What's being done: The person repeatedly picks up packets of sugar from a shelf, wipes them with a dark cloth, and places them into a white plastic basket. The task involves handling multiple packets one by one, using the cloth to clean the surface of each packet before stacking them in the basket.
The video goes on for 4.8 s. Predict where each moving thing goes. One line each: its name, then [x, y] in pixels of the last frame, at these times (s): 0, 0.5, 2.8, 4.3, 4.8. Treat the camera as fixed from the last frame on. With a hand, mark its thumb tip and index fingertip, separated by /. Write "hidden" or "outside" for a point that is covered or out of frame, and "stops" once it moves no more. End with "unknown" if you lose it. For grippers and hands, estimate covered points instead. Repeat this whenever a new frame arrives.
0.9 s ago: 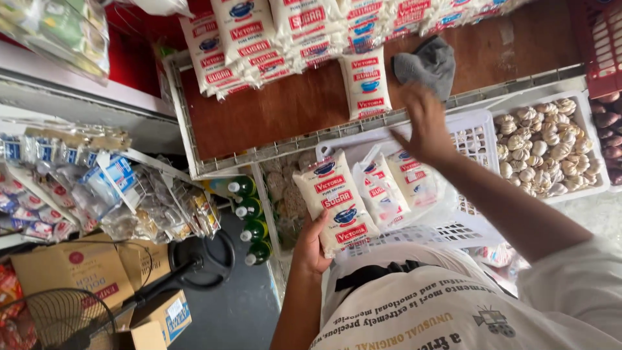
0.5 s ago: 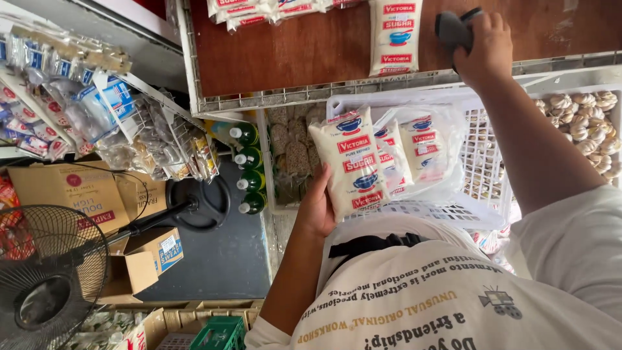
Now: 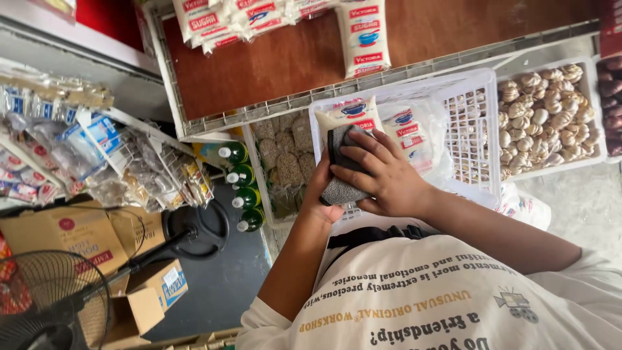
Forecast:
white Victoria sugar packet: [351, 144] [360, 177] [372, 136] [372, 151] [364, 150]
dark gray cloth: [345, 167] [422, 122] hidden [429, 45] [429, 45]
translucent white plastic bag: [416, 141] [416, 141] [416, 141] [389, 147] [394, 143]
left hand: [324, 151]/[350, 144] [338, 156]/[361, 139] [328, 148]/[363, 136] [380, 182]/[372, 176] [360, 184]/[353, 161]
right hand: [359, 199]/[336, 168] [429, 108]/[411, 100] unknown

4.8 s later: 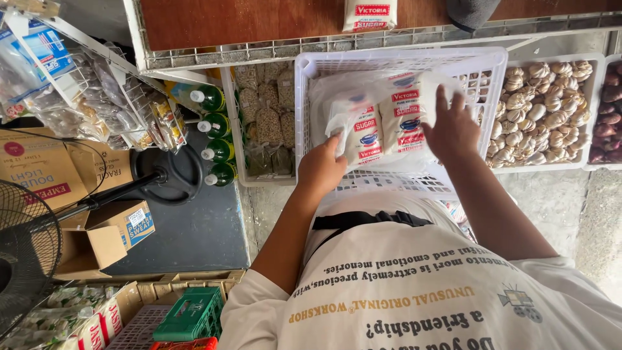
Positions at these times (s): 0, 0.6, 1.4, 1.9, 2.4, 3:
translucent white plastic bag: [387, 122] [373, 131] [379, 127] [373, 127] [357, 97] hidden
left hand: [341, 159]/[339, 132] [322, 131]/[337, 131] [329, 109]/[347, 112] [288, 110]/[302, 102] [214, 76]/[232, 66] outside
right hand: [420, 126]/[445, 86] [440, 104]/[447, 82] [467, 129]/[459, 127] [454, 111]/[458, 96] [367, 45]/[369, 35] outside

